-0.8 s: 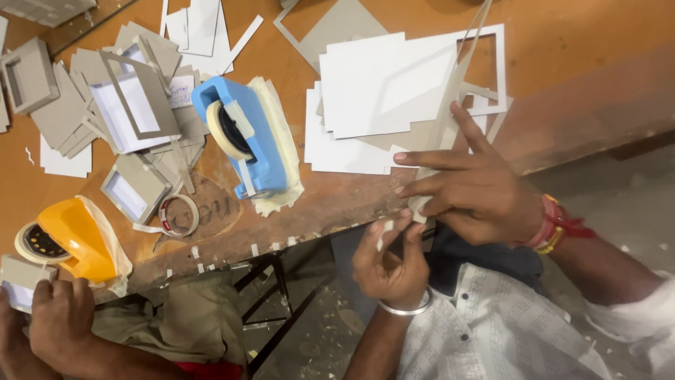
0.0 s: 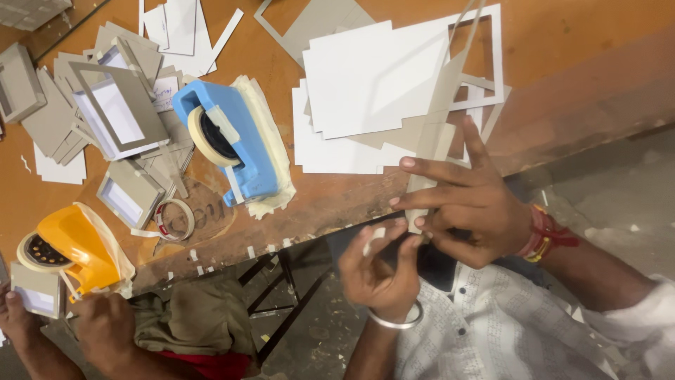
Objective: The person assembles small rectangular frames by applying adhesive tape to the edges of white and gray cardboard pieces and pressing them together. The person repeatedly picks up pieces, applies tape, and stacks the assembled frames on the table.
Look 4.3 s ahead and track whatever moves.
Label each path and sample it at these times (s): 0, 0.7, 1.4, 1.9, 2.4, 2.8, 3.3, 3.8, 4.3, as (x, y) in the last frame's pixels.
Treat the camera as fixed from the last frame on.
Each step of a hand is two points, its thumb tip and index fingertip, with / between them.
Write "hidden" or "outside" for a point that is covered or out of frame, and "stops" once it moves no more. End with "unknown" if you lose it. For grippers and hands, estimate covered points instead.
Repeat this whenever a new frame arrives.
gray and white cardboard frame piece: (437, 125) (436, 126) (434, 127) (436, 118) (437, 120) (416, 121) (443, 136) (423, 134) (423, 130)
left hand: (411, 239)/(369, 230) (413, 232)/(413, 242) (410, 228)/(409, 241) (403, 218)/(390, 225) (399, 203)/(382, 192) (386, 208)/(342, 194) (408, 218)/(424, 215) (423, 234)/(414, 235) (405, 230)/(402, 229)
right hand: (424, 224)/(440, 237) (419, 225)/(432, 234) (417, 229)/(422, 232) (411, 224)/(420, 212) (411, 222)/(410, 199) (395, 229)/(400, 213) (446, 253)/(429, 214) (414, 250)/(416, 218) (415, 241)/(400, 224)

